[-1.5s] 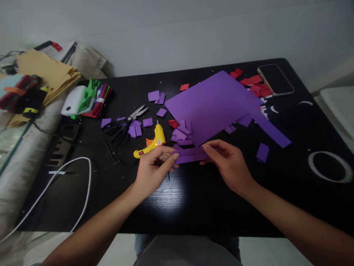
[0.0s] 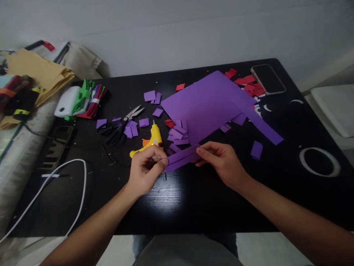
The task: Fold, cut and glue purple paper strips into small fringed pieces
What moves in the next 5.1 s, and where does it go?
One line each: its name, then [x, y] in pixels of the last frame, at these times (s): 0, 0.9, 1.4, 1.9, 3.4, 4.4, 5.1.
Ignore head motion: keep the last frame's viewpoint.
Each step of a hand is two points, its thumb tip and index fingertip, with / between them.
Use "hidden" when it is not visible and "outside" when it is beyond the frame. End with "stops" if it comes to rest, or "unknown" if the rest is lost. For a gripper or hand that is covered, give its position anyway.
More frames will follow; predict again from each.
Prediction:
folded purple paper strip: [182, 158] [176, 195] [175, 196] [181, 191] [192, 188] [190, 175] [188, 177]
left hand: [169, 158]/[167, 164] [181, 173]/[177, 178] [179, 171]/[176, 177] [183, 171]/[179, 176] [183, 171]/[180, 174] [179, 163]/[178, 158] [181, 163]/[182, 154]
right hand: [195, 149]/[194, 153] [182, 176]/[187, 178] [189, 176]/[193, 179] [185, 172]/[189, 173] [184, 174]/[185, 175] [185, 162]/[185, 160] [186, 164]/[184, 154]

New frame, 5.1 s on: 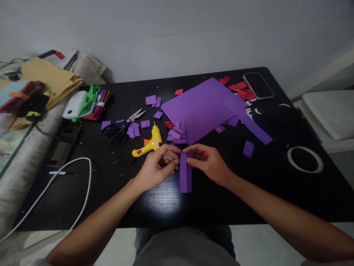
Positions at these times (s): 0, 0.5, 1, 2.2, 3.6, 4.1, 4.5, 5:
folded purple paper strip: [185, 173] [185, 176] [187, 181] [183, 169] [179, 154] [179, 156] [179, 164] [175, 172]
left hand: [179, 160]/[180, 152] [175, 166]/[179, 157] [180, 169]/[188, 164] [179, 163]/[181, 153] [179, 163]/[180, 154] [180, 166]/[178, 159] [178, 164]/[175, 162] [179, 161]/[177, 159]
right hand: [184, 161]/[182, 152] [185, 159]/[185, 155] [185, 162]/[185, 157] [186, 168]/[187, 161] [186, 166]/[186, 160] [184, 170]/[186, 162] [187, 160]/[185, 157] [184, 170]/[182, 160]

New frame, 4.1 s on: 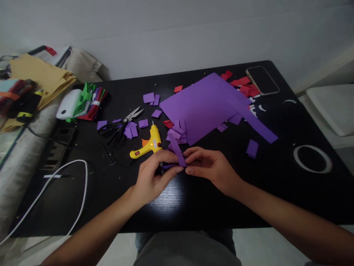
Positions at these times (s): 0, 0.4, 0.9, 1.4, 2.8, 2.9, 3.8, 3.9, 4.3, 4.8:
folded purple paper strip: [179, 158] [179, 166] [175, 176] [184, 169] [189, 192] [188, 193] [183, 190] [182, 189] [180, 188] [182, 191]
left hand: [180, 169]/[178, 162] [178, 166]/[175, 164] [179, 164]/[178, 161] [182, 171]/[183, 158] [180, 172]/[186, 170] [181, 172]/[186, 171] [180, 168]/[182, 165] [179, 169]/[182, 166] [177, 167]/[182, 167] [177, 170]/[184, 169]
right hand: [185, 173]/[187, 164] [188, 162]/[185, 158] [184, 173]/[182, 162] [190, 163]/[184, 160] [189, 173]/[186, 173] [189, 175]/[186, 174] [186, 169]/[183, 162] stops

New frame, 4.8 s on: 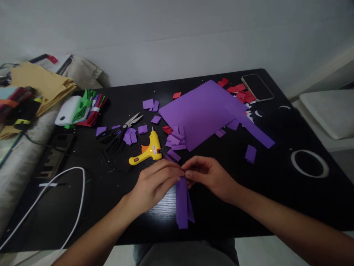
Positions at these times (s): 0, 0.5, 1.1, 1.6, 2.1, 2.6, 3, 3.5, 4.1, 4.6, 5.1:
folded purple paper strip: [182, 199] [190, 199] [186, 199] [188, 196] [186, 194] [182, 186] [179, 186] [181, 182] [183, 192] [183, 192] [179, 195]
left hand: [177, 177]/[184, 176] [179, 177]/[184, 174] [176, 175]/[184, 174] [176, 174]/[183, 173] [178, 173]/[182, 172] [180, 171]/[180, 172] [186, 176]/[177, 172] [181, 173]/[179, 174] [179, 171]/[181, 172] [179, 172]/[181, 171] [178, 170]/[179, 169]
right hand: [183, 175]/[183, 170] [184, 175]/[182, 169] [183, 175]/[182, 169] [183, 172]/[183, 169] [183, 172]/[183, 169] [181, 174]/[184, 170] [183, 188]/[178, 178] [186, 184]/[182, 178] [184, 177]/[182, 175] [187, 177]/[182, 173] [183, 182]/[184, 173]

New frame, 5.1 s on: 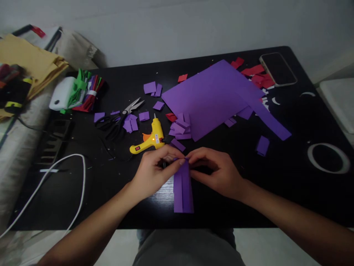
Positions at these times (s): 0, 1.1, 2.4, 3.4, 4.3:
folded purple paper strip: [183, 186] [186, 185] [188, 186] [188, 187] [188, 194]
left hand: [183, 161]/[183, 160] [183, 163]/[185, 162] [185, 164]/[181, 165] [185, 166]/[185, 169] [186, 170]/[187, 173]

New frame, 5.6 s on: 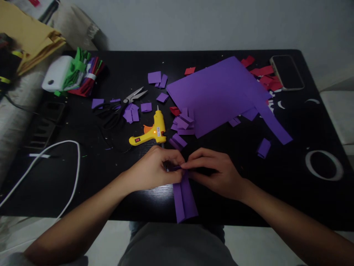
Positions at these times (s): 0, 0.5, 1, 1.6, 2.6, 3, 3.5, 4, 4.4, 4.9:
folded purple paper strip: [184, 196] [189, 186] [190, 185] [193, 179] [189, 178] [191, 181] [188, 189] [188, 188] [188, 184] [187, 181]
left hand: [180, 171]/[183, 173] [180, 164]/[187, 168] [178, 164]/[186, 158] [173, 167]/[198, 173] [171, 167]/[178, 175] [172, 167]/[180, 176] [176, 170]/[184, 181] [176, 160]/[185, 161] [183, 161]/[181, 165] [183, 163]/[181, 171]
right hand: [187, 171]/[181, 168] [191, 167]/[185, 164] [190, 171]/[185, 168] [193, 177]/[189, 171] [194, 174]/[189, 172] [196, 172]/[185, 169] [189, 172]/[191, 166] [186, 170]/[185, 164] [188, 163]/[188, 161] [189, 161]/[188, 160]

